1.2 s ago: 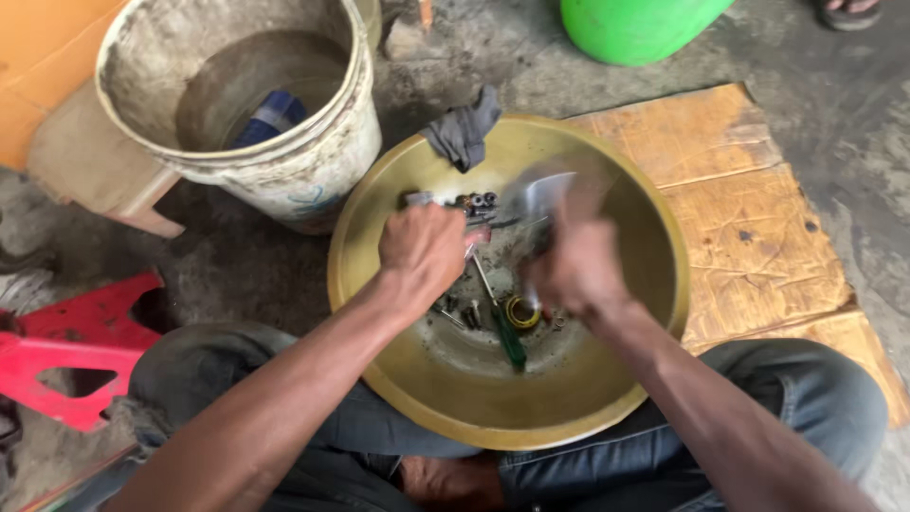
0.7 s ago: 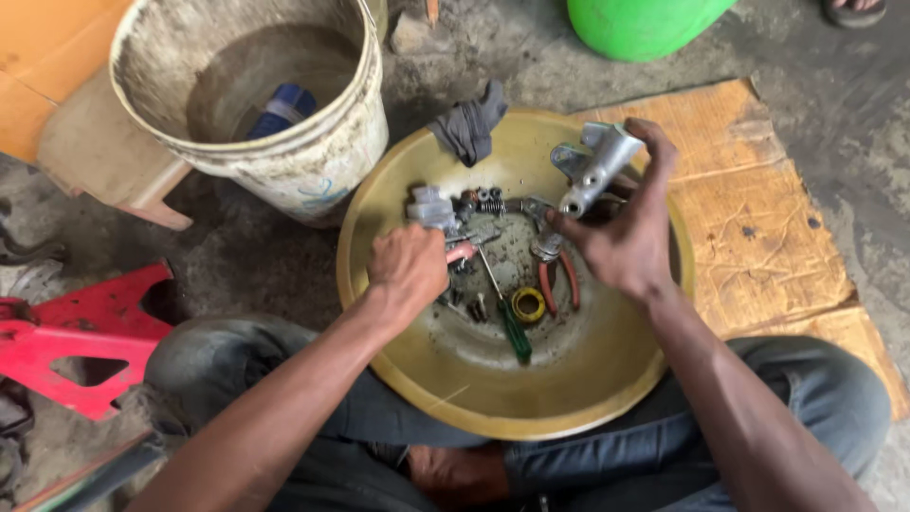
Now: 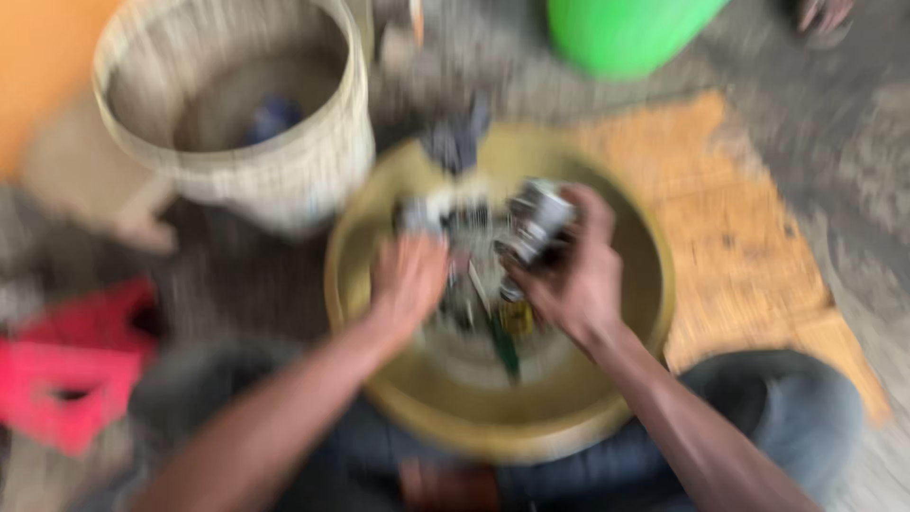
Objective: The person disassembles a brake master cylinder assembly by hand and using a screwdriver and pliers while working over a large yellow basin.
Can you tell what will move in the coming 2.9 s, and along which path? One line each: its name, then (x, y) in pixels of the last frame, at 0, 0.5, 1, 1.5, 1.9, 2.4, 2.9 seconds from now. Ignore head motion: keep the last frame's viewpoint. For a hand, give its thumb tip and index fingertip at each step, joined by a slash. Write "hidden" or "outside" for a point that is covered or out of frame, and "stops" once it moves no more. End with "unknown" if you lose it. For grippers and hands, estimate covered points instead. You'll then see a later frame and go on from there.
silver master cylinder body: (537, 222) (663, 167) (664, 191) (554, 227) (592, 220) (597, 240) (592, 233)
red-handled screwdriver: (458, 263) (457, 273) (458, 269) (474, 259) (463, 262) (455, 273) (467, 286)
left hand: (471, 256)/(424, 269) (464, 292)/(429, 284) (451, 269)/(427, 268) (466, 258)/(420, 262) (450, 270)/(416, 272) (415, 292)/(412, 290) (459, 300)/(435, 295)
right hand: (516, 273)/(571, 190) (594, 212)/(734, 150) (564, 238)/(623, 210) (541, 237)/(608, 176) (564, 218)/(604, 190) (616, 218)/(594, 202) (611, 208)/(590, 212)

